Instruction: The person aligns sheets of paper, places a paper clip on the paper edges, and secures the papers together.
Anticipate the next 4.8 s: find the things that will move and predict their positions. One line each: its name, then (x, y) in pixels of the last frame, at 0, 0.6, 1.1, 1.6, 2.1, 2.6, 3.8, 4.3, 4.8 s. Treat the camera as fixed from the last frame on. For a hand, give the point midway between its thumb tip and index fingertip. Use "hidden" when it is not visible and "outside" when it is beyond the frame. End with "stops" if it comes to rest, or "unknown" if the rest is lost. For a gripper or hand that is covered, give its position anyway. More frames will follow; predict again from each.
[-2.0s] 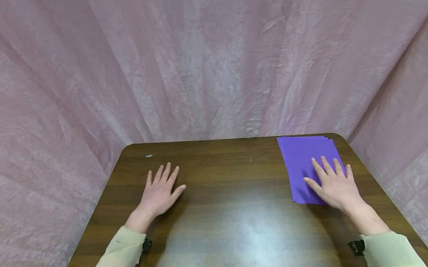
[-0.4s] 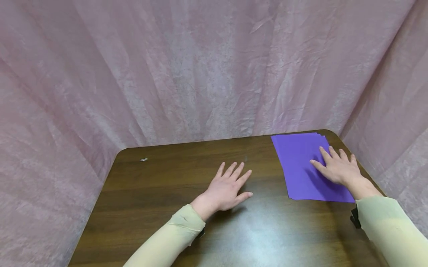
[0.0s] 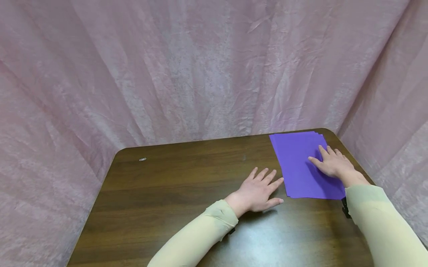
stack of purple paper sheets: (305, 162) (305, 162) (303, 163) (301, 164) (298, 165) (297, 165) (284, 170) (280, 171) (275, 172)
left hand: (280, 188) (291, 189) (293, 196) (290, 199) (286, 200) (284, 201) (271, 204) (265, 206) (259, 209)
right hand: (312, 151) (315, 155) (311, 157) (308, 159) (304, 159) (306, 159) (299, 163) (294, 164) (289, 166)

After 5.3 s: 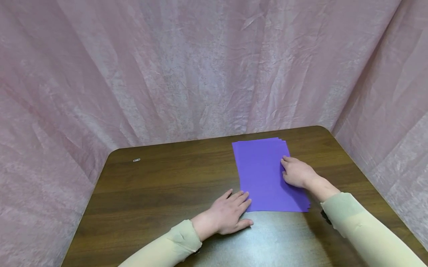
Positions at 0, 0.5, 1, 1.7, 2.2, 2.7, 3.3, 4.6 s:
stack of purple paper sheets: (265, 172) (259, 174) (253, 175) (251, 175) (245, 174) (238, 175) (230, 177) (221, 176)
left hand: (250, 209) (243, 211) (236, 212) (235, 212) (228, 213) unknown
right hand: (280, 165) (273, 166) (264, 168) (267, 180) (259, 180) (254, 180) (245, 182) unknown

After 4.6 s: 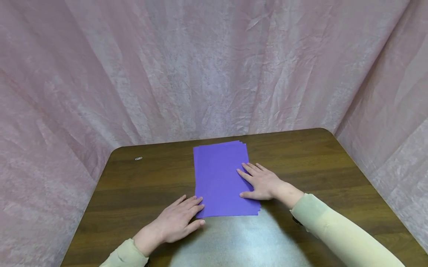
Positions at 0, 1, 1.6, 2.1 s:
left hand: (202, 212) (204, 206) (204, 185) (183, 163)

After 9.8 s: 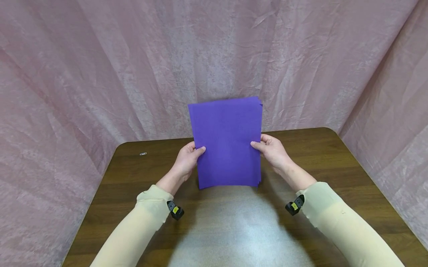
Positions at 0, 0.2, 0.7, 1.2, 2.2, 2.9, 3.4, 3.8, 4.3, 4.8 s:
stack of purple paper sheets: (228, 146) (228, 142) (230, 134) stops
left hand: (205, 146) (205, 144) (206, 137) (207, 138) (206, 138) (206, 138) (206, 138) (207, 135) (207, 139) (208, 139)
right hand: (248, 141) (248, 139) (250, 132) (250, 133) (250, 134) (250, 134) (249, 134) (251, 132) (250, 136) (249, 136)

